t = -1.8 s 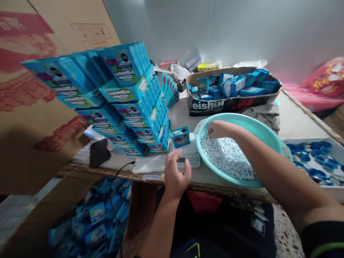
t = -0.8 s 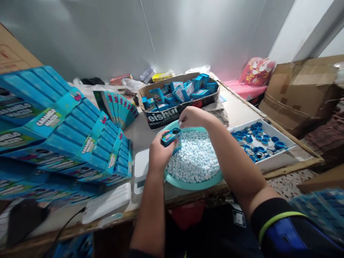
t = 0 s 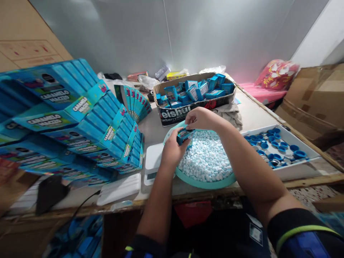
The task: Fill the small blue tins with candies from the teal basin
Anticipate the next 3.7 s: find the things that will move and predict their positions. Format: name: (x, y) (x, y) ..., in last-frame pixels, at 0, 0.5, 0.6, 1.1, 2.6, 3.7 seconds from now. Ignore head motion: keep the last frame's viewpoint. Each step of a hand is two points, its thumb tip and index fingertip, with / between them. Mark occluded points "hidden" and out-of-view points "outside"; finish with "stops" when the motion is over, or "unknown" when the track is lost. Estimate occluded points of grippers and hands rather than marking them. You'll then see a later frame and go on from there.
small blue candy tin: (184, 135) (184, 135) (183, 134) (187, 135) (156, 156) (156, 156)
left hand: (189, 139)/(184, 128) (187, 139)/(182, 128) (185, 138)/(179, 128) (187, 142)/(183, 131) (146, 166)/(125, 156) (137, 168)/(131, 163)
right hand: (187, 129)/(186, 126) (192, 128)/(194, 132) (195, 138)/(194, 139) (198, 133)/(197, 133) (190, 148)/(189, 146) (191, 142)/(192, 144)

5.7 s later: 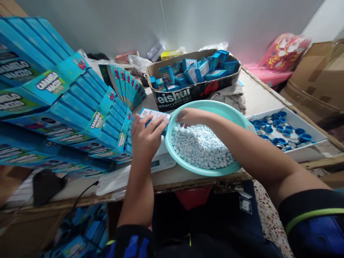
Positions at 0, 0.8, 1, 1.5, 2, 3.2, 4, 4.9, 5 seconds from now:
small blue candy tin: (155, 119) (157, 120) (159, 119) (163, 123) (146, 127) (151, 138) stops
left hand: (163, 129)/(169, 122) (163, 132)/(173, 127) (164, 131)/(174, 126) (161, 129)/(171, 120) (155, 134)/(145, 121) (126, 127)/(128, 123) (125, 128)/(127, 126) stops
right hand: (175, 124)/(178, 125) (171, 117)/(168, 121) (172, 116)/(168, 121) (174, 114)/(170, 120) (171, 123)/(174, 129) (184, 135)/(185, 137) (185, 130)/(186, 132) (183, 135)/(184, 135) (182, 139)/(184, 136)

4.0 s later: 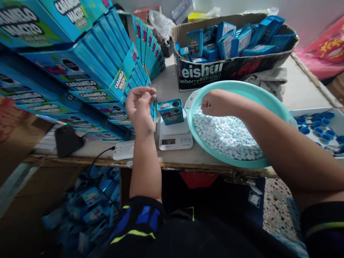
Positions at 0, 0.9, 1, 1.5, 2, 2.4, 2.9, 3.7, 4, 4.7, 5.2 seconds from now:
small blue candy tin: (171, 112) (171, 112) (171, 112) (171, 112) (171, 112) (169, 96) (184, 87) (173, 112) stops
left hand: (148, 93)/(149, 91) (148, 92)/(149, 91) (147, 92)/(149, 92) (148, 92)/(150, 92) (154, 94)/(154, 90) (175, 106)/(165, 87) (191, 101)/(201, 88) (159, 101)/(154, 91) (155, 100)/(157, 93) (164, 105)/(162, 96) (161, 103)/(154, 91)
right hand: (208, 110)/(209, 113) (204, 116)/(204, 116) (202, 120)/(203, 117) (206, 124)/(206, 121) (208, 123)/(207, 123) (206, 123)/(204, 121) (206, 120)/(204, 120) (202, 125)/(201, 118) (207, 124)/(205, 122) (204, 125)/(200, 121) (210, 126)/(205, 124)

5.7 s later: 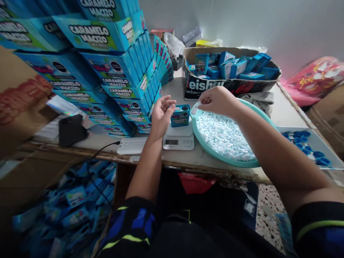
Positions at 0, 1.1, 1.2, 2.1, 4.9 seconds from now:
left hand: (175, 105)/(171, 97) (175, 107)/(172, 98) (176, 107)/(172, 99) (193, 113)/(184, 106) unknown
right hand: (199, 107)/(198, 105) (202, 122)/(204, 117) (201, 127)/(203, 122) unknown

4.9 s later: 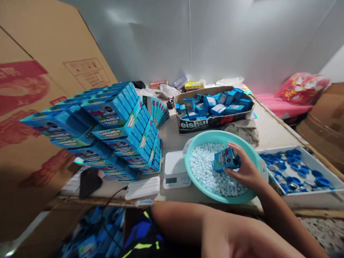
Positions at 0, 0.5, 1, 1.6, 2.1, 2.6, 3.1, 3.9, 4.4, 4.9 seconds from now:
small blue candy tin: (226, 160) (224, 156) (206, 143) (207, 142) (205, 140) (210, 147) (212, 148) (210, 146) (206, 145) (206, 143)
handful of white and blue candies: hidden hidden hidden hidden (217, 154) (225, 134) (227, 136) (220, 140) (217, 142) (221, 140)
right hand: (226, 167)/(227, 146) (228, 169)/(221, 150) (216, 160)/(218, 150) (201, 173)/(205, 157) (212, 161)/(211, 156) (217, 127)/(221, 126) (215, 131)/(221, 133) (224, 128)/(217, 139) (209, 142)/(209, 144) (216, 139)/(213, 137)

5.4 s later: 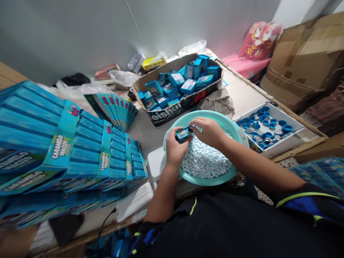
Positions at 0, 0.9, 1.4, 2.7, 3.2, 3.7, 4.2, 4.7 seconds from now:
small blue candy tin: (184, 134) (187, 134) (187, 134) (182, 132) (185, 134) (191, 135) stops
handful of white and blue candies: hidden hidden hidden (193, 150) (201, 130) (200, 124) (200, 127) (202, 128)
left hand: (192, 137)/(183, 128) (194, 137)/(185, 129) (194, 137)/(186, 130) (188, 134)/(178, 129) (193, 137)/(185, 128) (199, 140)/(192, 130) stops
right hand: (192, 128)/(188, 128) (197, 128)/(188, 125) (197, 127)/(187, 121) (189, 160)/(196, 150) (193, 126)/(196, 128) (196, 113)/(200, 115) (198, 113)/(199, 119) (198, 115)/(200, 121)

